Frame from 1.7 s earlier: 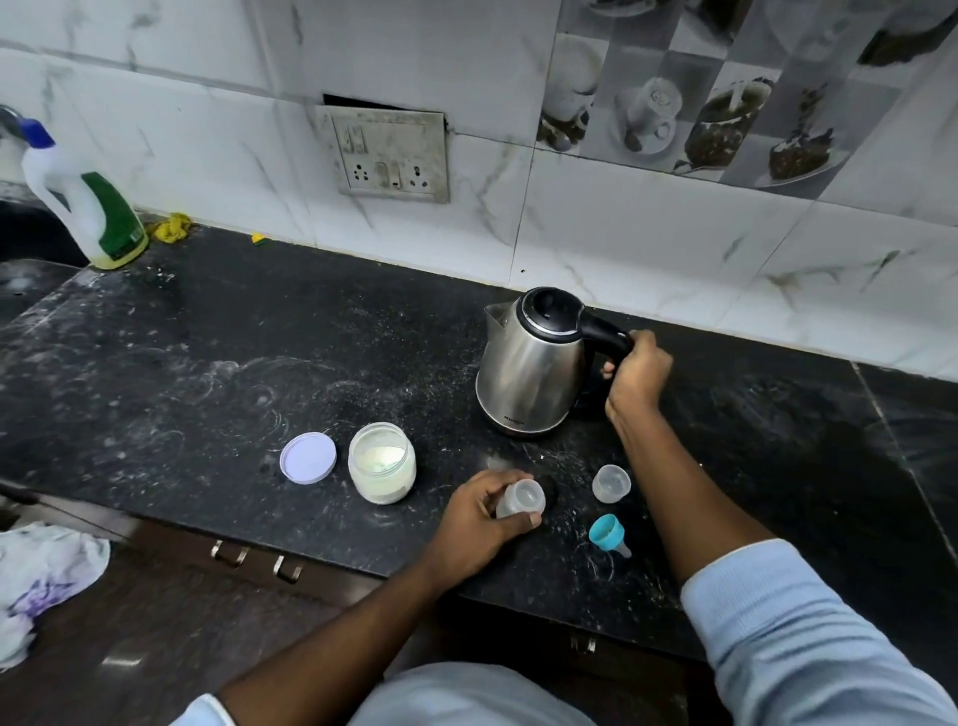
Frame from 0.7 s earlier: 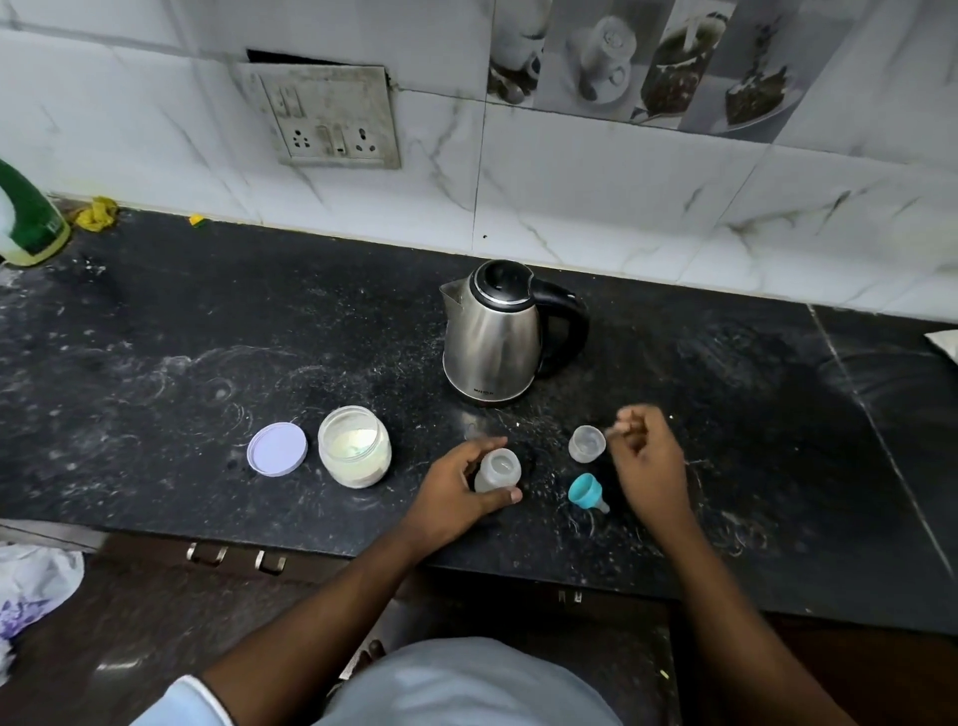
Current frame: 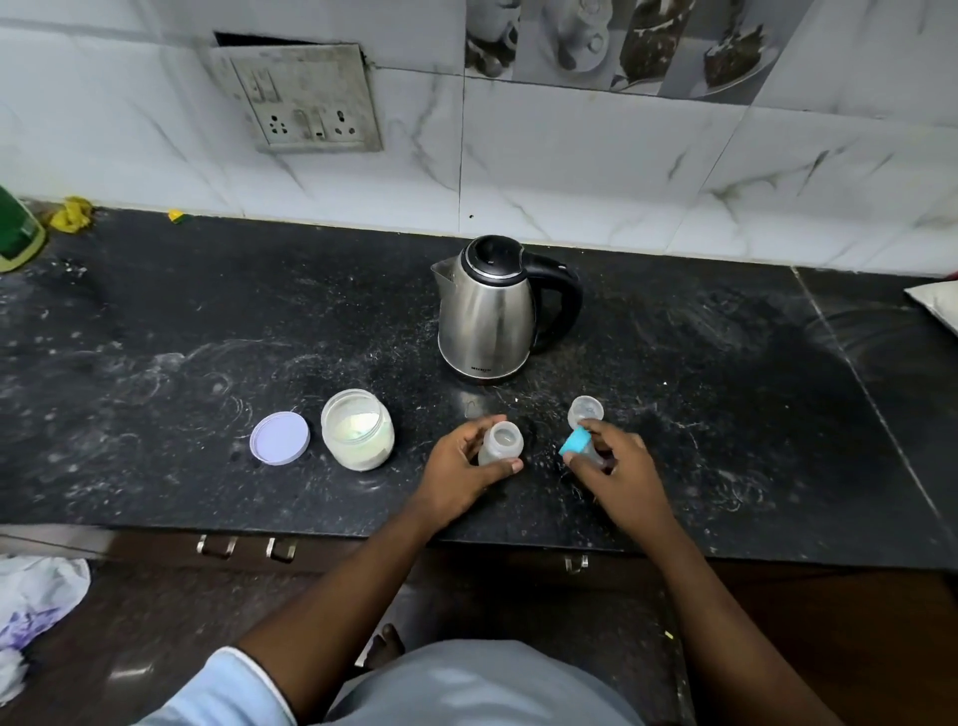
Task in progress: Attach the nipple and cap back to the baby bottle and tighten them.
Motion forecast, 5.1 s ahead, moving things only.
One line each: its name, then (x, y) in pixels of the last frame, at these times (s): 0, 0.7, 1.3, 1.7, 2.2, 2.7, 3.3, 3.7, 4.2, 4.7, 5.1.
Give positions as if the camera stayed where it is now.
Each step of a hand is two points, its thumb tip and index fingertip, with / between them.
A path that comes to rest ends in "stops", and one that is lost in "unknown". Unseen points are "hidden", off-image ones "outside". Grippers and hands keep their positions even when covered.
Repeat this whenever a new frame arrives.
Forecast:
clear baby bottle: (500, 446) (514, 450) (522, 442) (516, 435) (513, 433) (513, 435) (510, 432) (511, 428) (517, 433) (513, 431) (527, 439)
bottle nipple with blue ring: (578, 445) (539, 424) (544, 415) (537, 406) (541, 408) (532, 424) (530, 403) (533, 399) stops
left hand: (524, 466)/(508, 422) (543, 464)/(532, 422) (556, 456)/(549, 405) (552, 447)/(544, 393) (549, 443)/(537, 393) (548, 445)/(536, 402) (550, 439)/(537, 384) (548, 435)/(536, 378) (552, 442)/(545, 384) (548, 439)/(542, 380) (545, 444)/(551, 395)
right hand: (569, 458)/(579, 424) (555, 443)/(526, 404) (526, 424)/(560, 411) (525, 427)/(527, 382) (554, 428)/(518, 397) (497, 403)/(572, 411) (517, 419)/(550, 405) (531, 428)/(517, 379) (516, 418)/(539, 395) (528, 427)/(527, 393) (528, 427)/(517, 369)

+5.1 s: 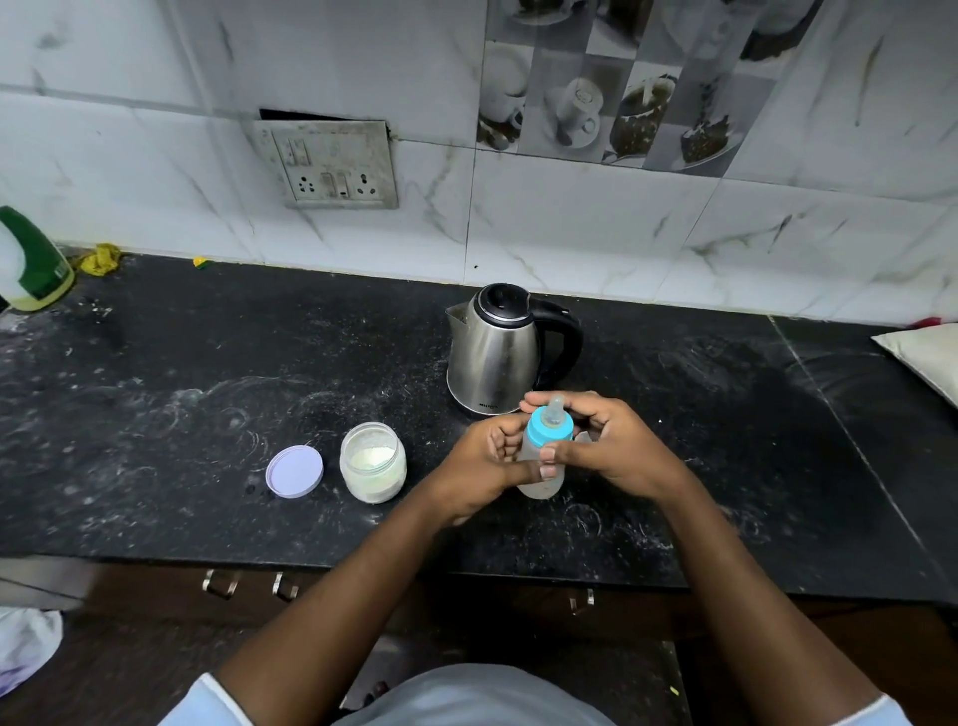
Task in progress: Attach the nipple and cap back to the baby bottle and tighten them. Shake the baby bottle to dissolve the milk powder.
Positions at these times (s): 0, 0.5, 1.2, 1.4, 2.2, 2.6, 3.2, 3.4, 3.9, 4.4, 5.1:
clear bottle cap: hidden hidden hidden hidden (589, 432) (593, 400) (564, 417) (562, 419) (559, 414) (555, 394) (576, 395)
left hand: (557, 470)/(561, 425) (566, 464)/(558, 409) (561, 472)/(565, 435) (565, 473)/(561, 423) (549, 463)/(532, 414) (561, 460)/(550, 407) (569, 464)/(563, 411) (566, 466)/(558, 414) (566, 465)/(562, 415) (558, 455)/(541, 404) (511, 483)/(492, 452)
right hand: (543, 453)/(531, 400) (532, 437)/(544, 393) (549, 441)/(545, 390) (547, 442)/(553, 382) (576, 451)/(588, 426) (594, 424)/(595, 378) (574, 437)/(544, 389) (568, 439)/(543, 392) (554, 440)/(542, 393) (542, 479)/(569, 371) (549, 462)/(585, 372)

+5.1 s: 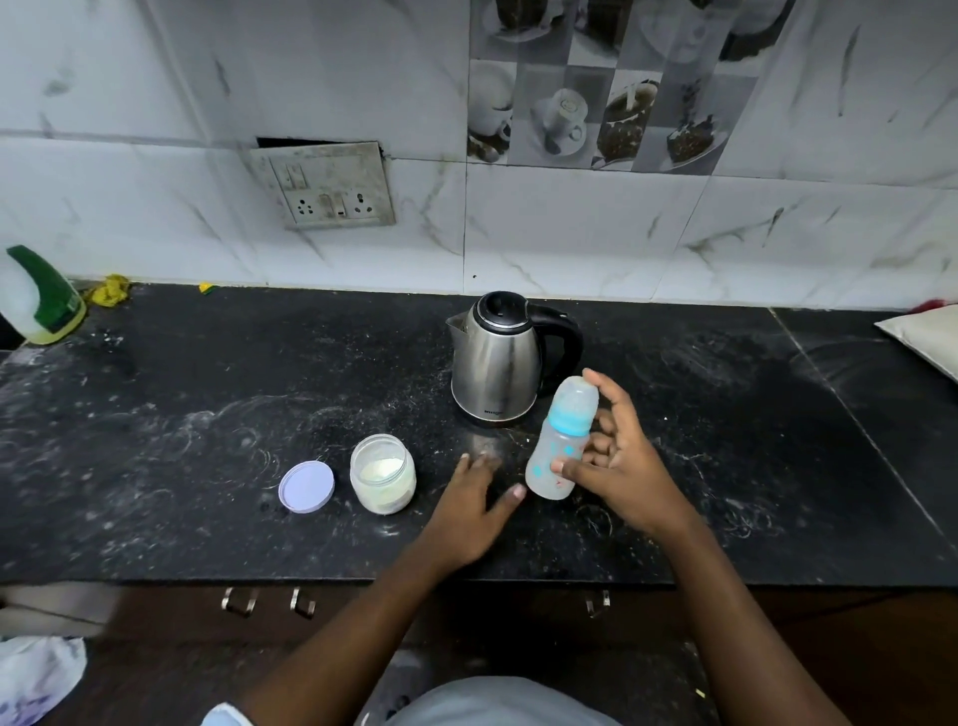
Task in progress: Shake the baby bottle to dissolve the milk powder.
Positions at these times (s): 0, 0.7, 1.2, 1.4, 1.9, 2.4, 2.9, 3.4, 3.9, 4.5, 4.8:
clear baby bottle: (555, 463) (564, 471) (574, 488) (596, 446) (607, 461) (591, 464) (561, 492) (592, 433) (597, 423) (598, 417) (601, 415)
bottle nipple with blue ring: (569, 422) (578, 418) (588, 437) (627, 402) (636, 413) (615, 412) (573, 436) (631, 392) (635, 383) (642, 383) (648, 385)
clear bottle cap: (576, 397) (585, 393) (596, 412) (643, 385) (650, 394) (626, 389) (579, 411) (650, 377) (652, 368) (661, 369) (668, 372)
left hand: (518, 487)/(498, 458) (505, 527)/(473, 476) stops
right hand: (554, 464)/(584, 374) (564, 462)/(588, 376) (575, 466)/(609, 391) (599, 441)/(638, 376) (618, 444)/(648, 383) (600, 445)/(631, 373) (566, 471)/(584, 389) (610, 415)/(645, 368) (620, 405)/(652, 360) stops

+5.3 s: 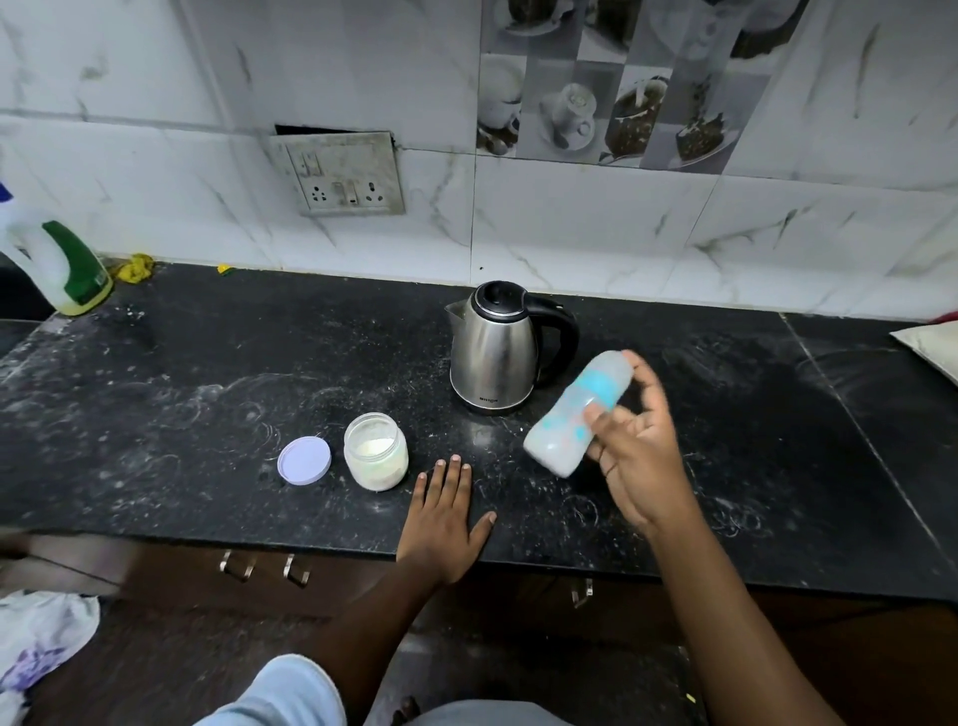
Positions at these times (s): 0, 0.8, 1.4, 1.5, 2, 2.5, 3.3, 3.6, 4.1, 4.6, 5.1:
clear baby bottle: (566, 431) (577, 435) (566, 442) (591, 401) (562, 421) (566, 428) (578, 411) (575, 414) (552, 437) (562, 432) (565, 431)
bottle nipple with blue ring: (597, 388) (594, 386) (580, 392) (625, 361) (585, 372) (590, 381) (609, 367) (607, 369) (571, 387) (586, 383) (595, 382)
clear bottle cap: (611, 368) (603, 360) (586, 366) (641, 342) (597, 349) (603, 358) (625, 348) (623, 348) (581, 361) (599, 357) (610, 361)
right hand: (585, 405)/(619, 358) (583, 411)/(616, 338) (568, 420)/(592, 347) (604, 382)/(642, 334) (570, 398)/(604, 334) (571, 406)/(610, 345) (587, 394)/(633, 337) (584, 395)/(631, 338) (551, 421)/(590, 340) (571, 406)/(613, 340) (575, 402)/(616, 349)

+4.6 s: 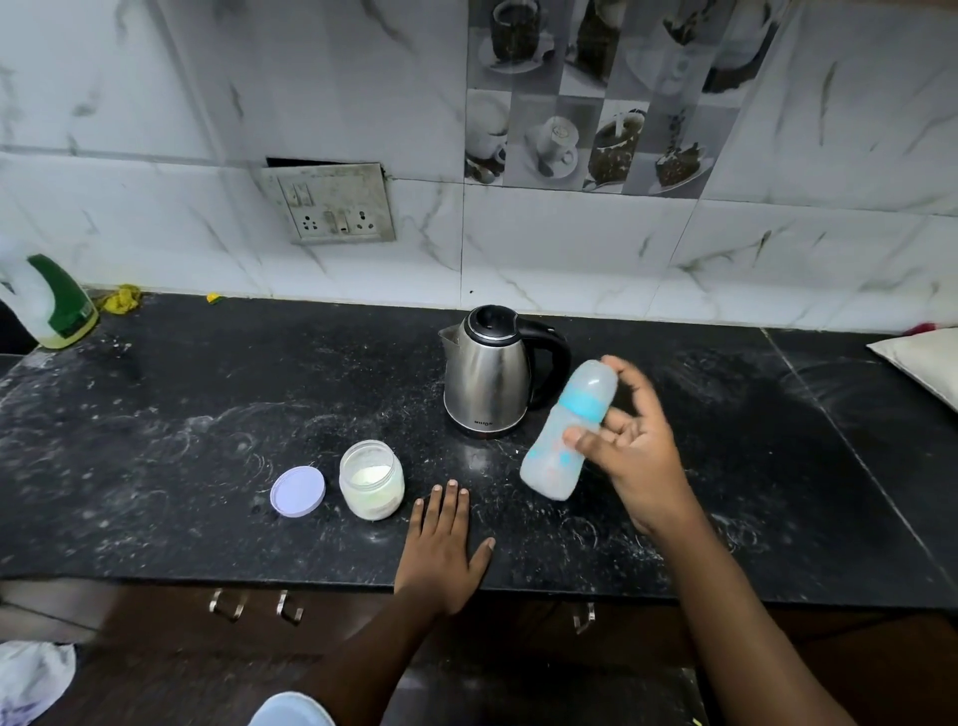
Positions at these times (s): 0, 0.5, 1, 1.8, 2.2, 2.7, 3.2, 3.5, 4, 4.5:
clear baby bottle: (561, 455) (564, 454) (567, 452) (577, 430) (561, 452) (570, 445) (574, 432) (568, 444) (564, 448) (569, 436)
bottle nipple with blue ring: (582, 406) (591, 404) (595, 405) (607, 387) (585, 405) (598, 398) (608, 392) (597, 399) (593, 405) (603, 396)
clear bottle cap: (594, 380) (605, 383) (608, 384) (623, 366) (597, 381) (611, 379) (624, 375) (612, 380) (608, 385) (620, 379)
right hand: (569, 429)/(607, 363) (572, 425)/(610, 371) (576, 431)/(614, 373) (588, 408)/(626, 357) (573, 426)/(605, 365) (583, 418)/(617, 366) (591, 409)/(623, 365) (581, 417)/(614, 368) (575, 424)/(611, 374) (585, 422)/(619, 372)

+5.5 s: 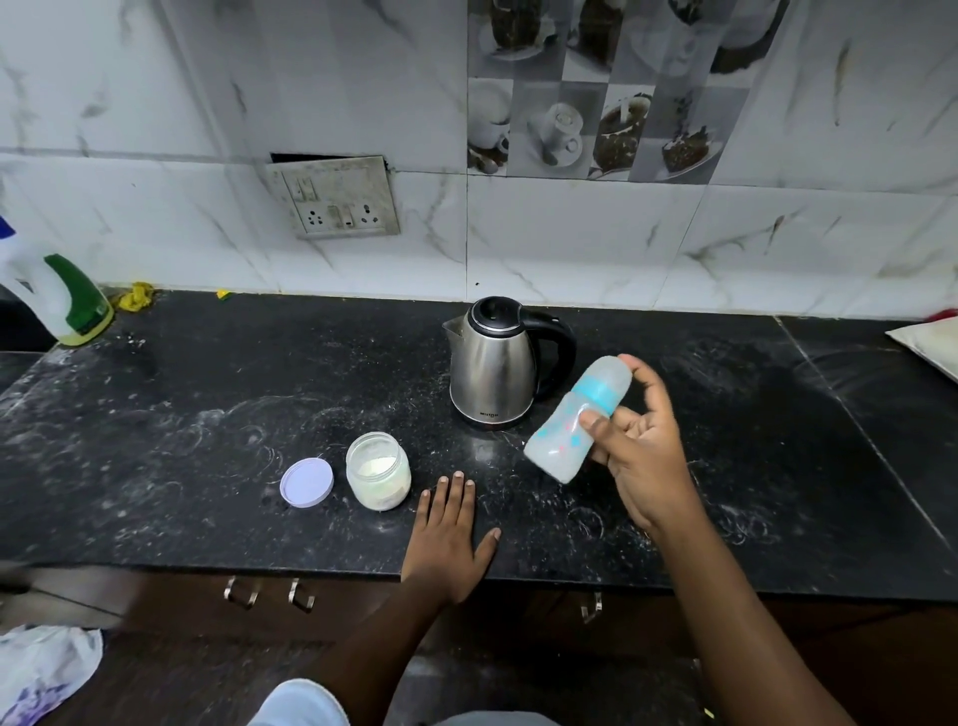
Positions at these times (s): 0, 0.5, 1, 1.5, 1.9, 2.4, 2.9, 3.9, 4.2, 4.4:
clear baby bottle: (567, 439) (553, 451) (555, 453) (564, 433) (552, 456) (561, 448) (571, 431) (553, 451) (566, 445) (554, 468)
bottle nipple with blue ring: (596, 394) (577, 403) (578, 404) (600, 393) (577, 408) (591, 401) (612, 396) (583, 407) (598, 402) (575, 418)
clear bottle cap: (609, 374) (589, 381) (590, 381) (615, 374) (589, 385) (606, 381) (629, 380) (597, 386) (612, 383) (584, 395)
right hand: (579, 411)/(613, 363) (563, 424)/(597, 367) (565, 420)/(598, 368) (576, 410)/(614, 368) (567, 423)/(599, 372) (577, 416)/(612, 372) (588, 412)/(625, 371) (567, 425)/(604, 376) (578, 419)/(616, 373) (564, 439)/(593, 380)

